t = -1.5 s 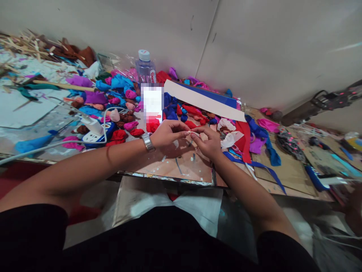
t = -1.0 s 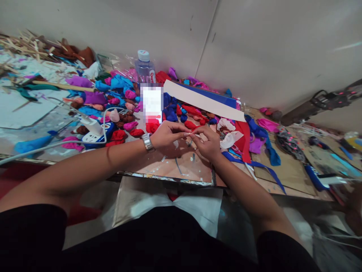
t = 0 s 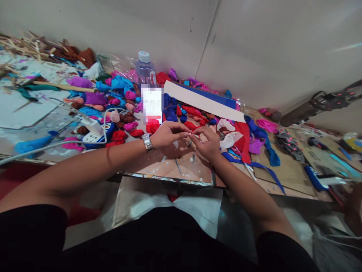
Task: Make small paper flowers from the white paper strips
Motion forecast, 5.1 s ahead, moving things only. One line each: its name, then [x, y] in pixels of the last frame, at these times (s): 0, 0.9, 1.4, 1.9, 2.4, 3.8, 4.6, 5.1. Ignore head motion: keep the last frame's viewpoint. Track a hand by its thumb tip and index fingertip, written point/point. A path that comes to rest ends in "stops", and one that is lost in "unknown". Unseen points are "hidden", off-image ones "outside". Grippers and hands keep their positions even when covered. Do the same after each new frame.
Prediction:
small twisted white paper strip: [191, 134] [190, 128] [188, 123] [191, 131] [190, 130] [190, 129] [192, 129] [190, 133]
left hand: [191, 135]/[190, 133] [187, 125]/[183, 125] [182, 118]/[178, 119] [190, 129]/[185, 128] [189, 129]/[184, 127] [185, 125]/[181, 123] [189, 128]/[186, 127] [191, 133]/[188, 131]
right hand: [190, 135]/[192, 136] [191, 134]/[193, 125] [194, 134]/[194, 128] [191, 134]/[191, 131] [191, 134]/[189, 130] [195, 132]/[193, 130] [197, 131]/[196, 132] [189, 137]/[191, 132]

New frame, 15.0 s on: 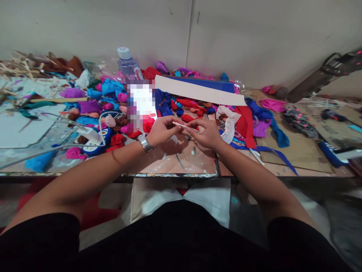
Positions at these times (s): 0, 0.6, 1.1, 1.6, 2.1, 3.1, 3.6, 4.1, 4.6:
left hand: [186, 127]/[184, 125] [187, 128]/[185, 130] [186, 129]/[185, 129] [187, 130]/[187, 125] [186, 126]/[185, 125] [187, 129]/[187, 128] [188, 128]/[184, 134] [187, 130]/[185, 131] [187, 130]/[185, 130]

